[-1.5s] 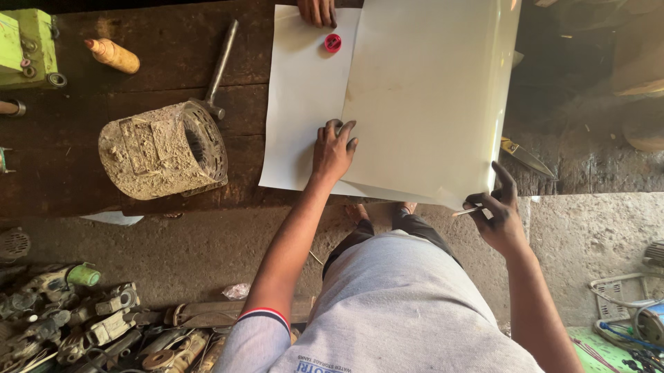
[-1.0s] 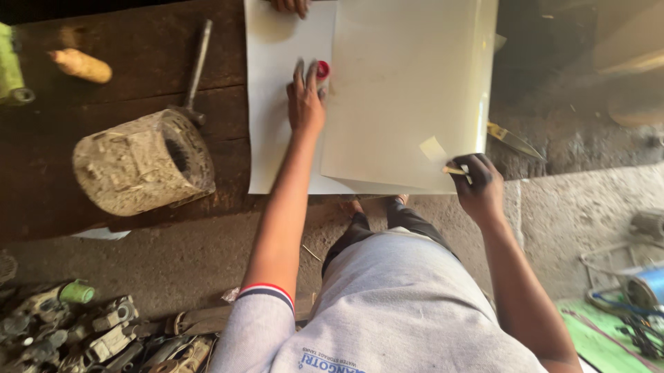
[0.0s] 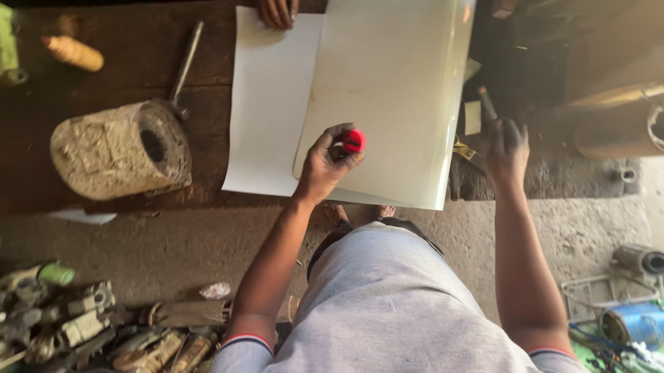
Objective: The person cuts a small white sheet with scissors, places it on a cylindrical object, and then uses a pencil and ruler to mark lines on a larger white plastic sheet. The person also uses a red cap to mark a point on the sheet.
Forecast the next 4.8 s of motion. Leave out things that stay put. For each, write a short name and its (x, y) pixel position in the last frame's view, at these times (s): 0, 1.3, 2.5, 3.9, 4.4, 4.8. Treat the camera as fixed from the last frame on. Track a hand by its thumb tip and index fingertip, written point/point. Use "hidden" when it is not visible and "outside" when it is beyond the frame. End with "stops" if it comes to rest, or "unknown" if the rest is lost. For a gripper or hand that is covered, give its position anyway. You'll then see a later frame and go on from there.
red round pencil sharpener (cap): (353, 141) (431, 190) (472, 186) (461, 169) (461, 205) (470, 210)
pencil: (488, 106) (450, 195) (466, 191) (485, 187) (468, 207) (470, 205)
left hand: (359, 156)/(353, 127) (420, 184)/(423, 159) (471, 196)/(467, 169) (483, 209)/(477, 167) (454, 215)/(464, 193) (466, 221)/(468, 177)
right hand: (491, 122)/(492, 119) (464, 200)/(466, 194) (479, 192)/(464, 187) (495, 199)/(493, 188) (472, 221)/(481, 198) (476, 219)/(484, 201)

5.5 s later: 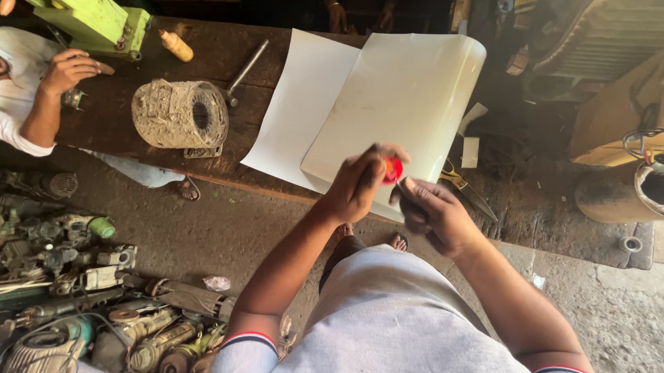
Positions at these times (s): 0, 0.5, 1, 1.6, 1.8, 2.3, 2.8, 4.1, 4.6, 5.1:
red round pencil sharpener (cap): (390, 170) (388, 162) (391, 157) (328, 140) (364, 157) (517, 135) (559, 135) hidden hidden hidden
pencil: (402, 186) (407, 184) (403, 170) (405, 173) (417, 161) (526, 149) hidden (439, 169) hidden hidden
small white sheet piece: (470, 152) (470, 152) (470, 152) (470, 152) (470, 152) (470, 152) (470, 152) (404, 152) (371, 133) (339, 114)
large white plastic sheet: (371, 114) (371, 114) (371, 114) (371, 114) (371, 114) (370, 124) (375, 125) (341, 117) (431, 139) (372, 120)
left hand: (378, 158)/(399, 153) (380, 151)/(399, 148) (385, 149)/(399, 143) (307, 131)/(334, 127) (360, 154)/(374, 151) (340, 173)/(328, 152) (339, 166)/(303, 150) (292, 70)/(285, 19) unknown
right hand: (403, 186)/(402, 179) (405, 189)/(406, 177) (410, 175)/(415, 164) (418, 176)/(404, 194) (416, 174)/(403, 176) (512, 144)/(516, 145) (459, 166)/(478, 155) (432, 167)/(433, 170) (504, 80)/(500, 76) unknown

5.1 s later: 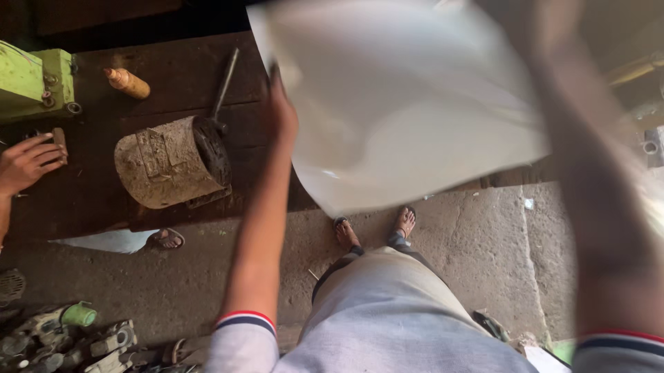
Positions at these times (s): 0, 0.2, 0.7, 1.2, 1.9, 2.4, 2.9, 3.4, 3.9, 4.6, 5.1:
pencil: hidden hidden (404, 144) (414, 143) hidden hidden (419, 87) (388, 120) (366, 153) (373, 152) (375, 148)
small white sheet piece: (416, 122) (400, 118) (387, 148) (353, 149) (363, 133) (366, 136) (360, 126) (347, 127) (318, 83) (309, 67) (311, 62)
large white plastic sheet: (405, 109) (444, 144) (442, 144) (446, 160) (460, 130) stops
steel ruler: hidden (469, 32) (469, 32) (469, 32) (467, 9) (440, 19) (418, 103) (466, 52) stops
left hand: (281, 82)/(274, 57) (304, 139)/(300, 122) (367, 162)/(360, 140) (341, 157)/(344, 146) (354, 165)/(355, 145) (359, 169)/(358, 147) (361, 156)/(354, 132) (354, 156)/(345, 133) (336, 114)/(326, 94) (334, 100)/(318, 76) (335, 97)/(319, 73)

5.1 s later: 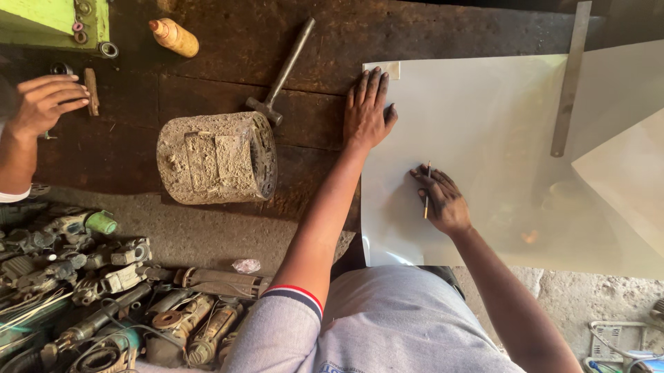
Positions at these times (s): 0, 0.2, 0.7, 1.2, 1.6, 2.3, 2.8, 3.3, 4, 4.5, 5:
pencil: (427, 191) (427, 189) (445, 166) (425, 78) (423, 76) (425, 217) (425, 209) (424, 208) (414, 180) (409, 173) (414, 227)
small white sheet piece: (383, 70) (382, 69) (382, 71) (383, 70) (384, 69) (378, 173) (376, 162) (377, 156) (375, 151) (375, 147) (375, 188)
left hand: (393, 106)/(383, 73) (394, 105)/(384, 71) (397, 105)/(390, 70) (396, 104)/(395, 66) (395, 103)/(397, 66) (377, 198)/(378, 175) (379, 188)/(378, 164) (379, 186)/(379, 160) (382, 180)/(385, 151) (382, 176)/(388, 147) (372, 215)/(376, 192)
right hand: (420, 187)/(416, 174) (421, 186)/(416, 173) (431, 162)/(424, 156) (415, 75)/(415, 70) (414, 78)/(414, 70) (419, 217)/(418, 208) (419, 206)/(419, 197) (417, 205)/(418, 197) (406, 176)/(407, 171) (400, 168)/(401, 164) (406, 222)/(407, 215)

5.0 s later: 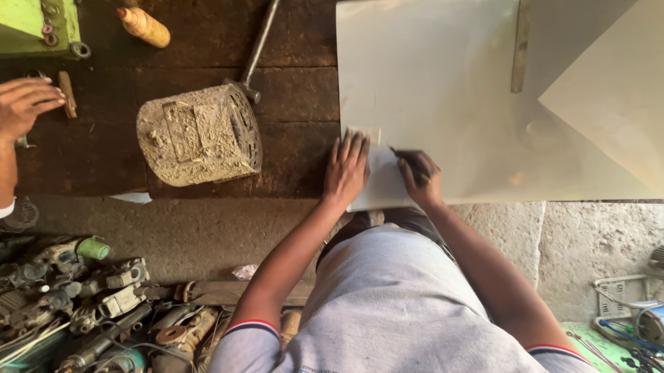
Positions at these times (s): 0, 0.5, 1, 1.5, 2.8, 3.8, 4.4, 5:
pencil: (410, 164) (402, 136) (401, 138) (400, 139) (397, 165) hidden (422, 153) (415, 151)
small white sheet piece: (364, 136) (346, 162) (344, 162) (343, 161) hidden (320, 132) stops
large white plastic sheet: (496, 100) (496, 100) (496, 100) (496, 100) (496, 100) (519, 90) (523, 114) (523, 114)
steel ruler: (521, 36) (521, 36) (521, 36) (521, 36) (521, 36) (480, 40) (384, 157) (372, 122)
left hand: (366, 166)/(365, 138) (359, 188)/(357, 165) (358, 188)/(354, 161) (362, 189)/(354, 161) (356, 166)/(347, 138) (356, 137)/(357, 127) (386, 166)/(402, 141) (375, 132)/(377, 94)
right hand: (401, 161)/(401, 154) (395, 133)/(395, 127) (394, 134)/(394, 128) (393, 136)/(393, 129) (389, 162)/(386, 156) (450, 118)/(458, 95) (404, 167)/(414, 155) (382, 183)/(410, 149)

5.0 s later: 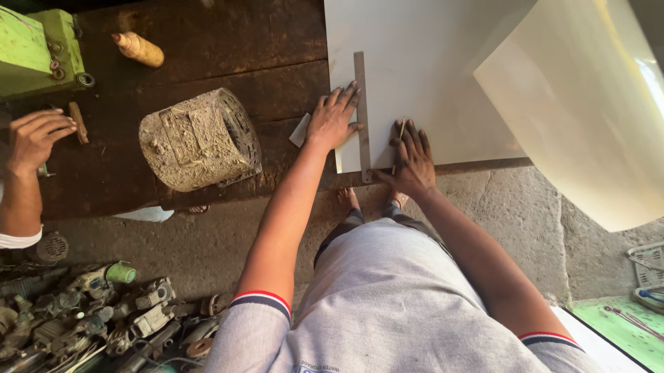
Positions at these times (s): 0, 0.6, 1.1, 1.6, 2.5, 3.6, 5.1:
pencil: (400, 137) (401, 134) (401, 134) (401, 134) (402, 134) (402, 133) (383, 165)
left hand: (361, 125)/(357, 87) (362, 131)/(356, 86) (361, 132)/(356, 86) (361, 145)/(357, 86) stops
right hand: (372, 172)/(396, 136) (372, 173)/(395, 137) (371, 173)/(394, 138) (371, 174)/(395, 136) (371, 174)/(395, 137) (370, 175)/(395, 137) (379, 176)/(374, 160)

